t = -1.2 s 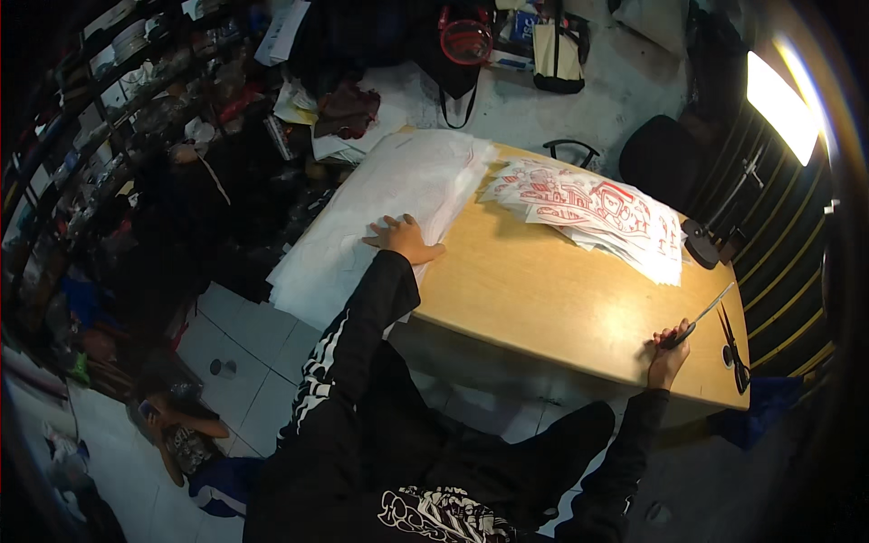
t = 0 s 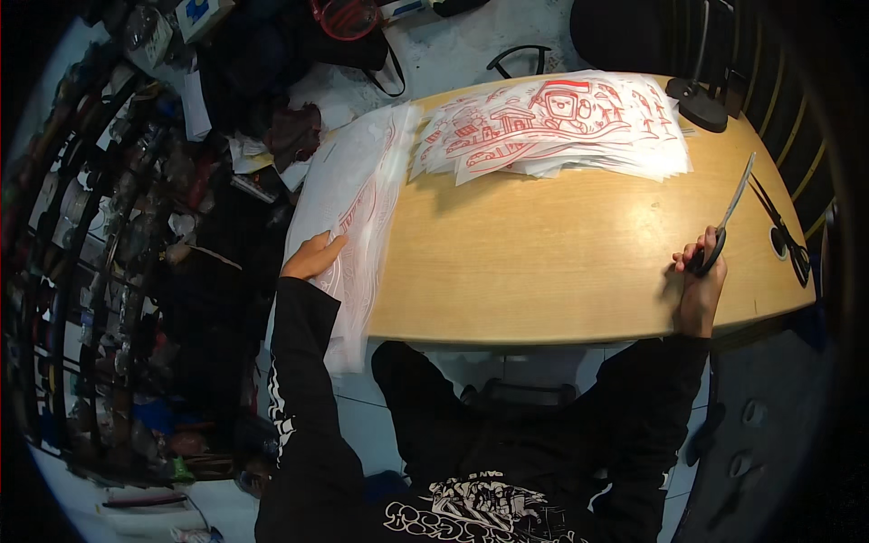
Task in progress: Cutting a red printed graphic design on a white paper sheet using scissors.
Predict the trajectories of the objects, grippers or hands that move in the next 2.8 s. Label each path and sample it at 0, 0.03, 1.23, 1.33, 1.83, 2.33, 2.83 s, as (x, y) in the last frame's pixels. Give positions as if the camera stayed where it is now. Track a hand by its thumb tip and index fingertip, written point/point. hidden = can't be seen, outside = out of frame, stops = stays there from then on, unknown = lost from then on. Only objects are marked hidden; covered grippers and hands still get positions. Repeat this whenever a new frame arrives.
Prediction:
left hand: (346, 240)/(341, 242) (347, 242)/(342, 242) (384, 267)/(364, 237) (384, 267)/(364, 238) (394, 264)/(374, 234) (379, 267)/(362, 237) (372, 262)/(354, 235)

